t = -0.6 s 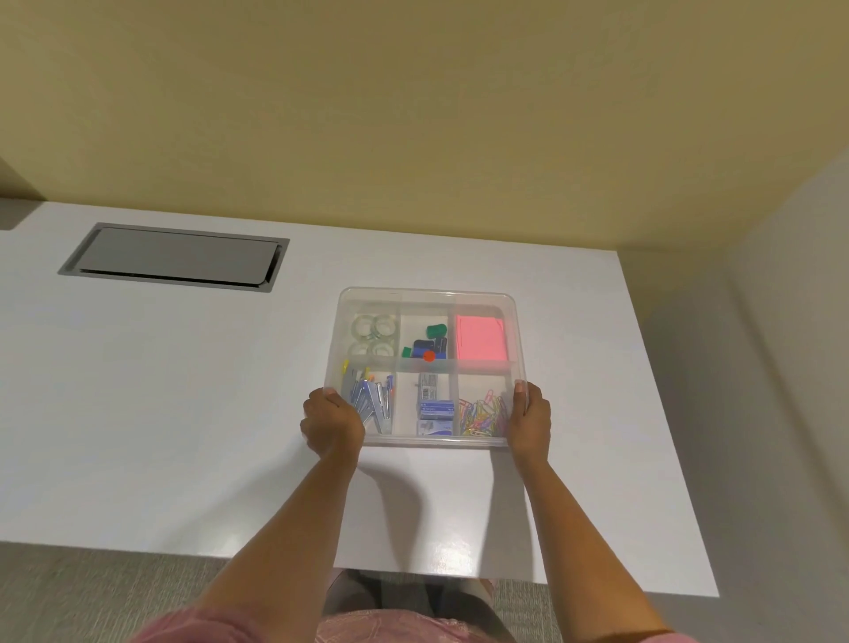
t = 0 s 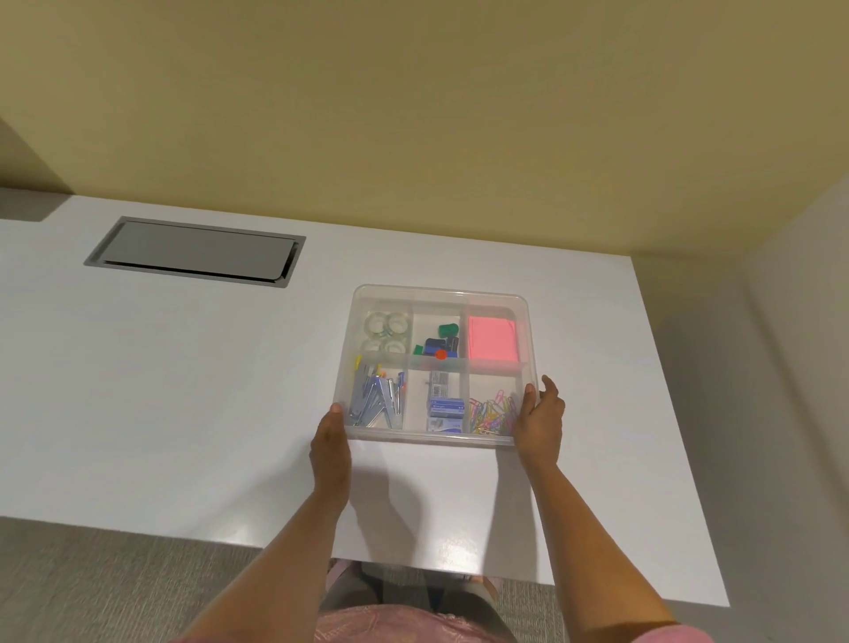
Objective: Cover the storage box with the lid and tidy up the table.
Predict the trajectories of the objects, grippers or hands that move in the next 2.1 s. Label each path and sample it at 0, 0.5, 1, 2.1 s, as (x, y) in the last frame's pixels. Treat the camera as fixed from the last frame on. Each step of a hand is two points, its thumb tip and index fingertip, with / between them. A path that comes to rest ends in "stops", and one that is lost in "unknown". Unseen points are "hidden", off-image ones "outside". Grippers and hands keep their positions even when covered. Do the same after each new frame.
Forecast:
left hand: (333, 407)/(343, 405) (332, 406)/(347, 406) (385, 371)/(368, 340) (404, 317)/(382, 285)
right hand: (535, 386)/(538, 381) (535, 387)/(530, 392) (507, 371)/(524, 345) (477, 317)/(493, 291)

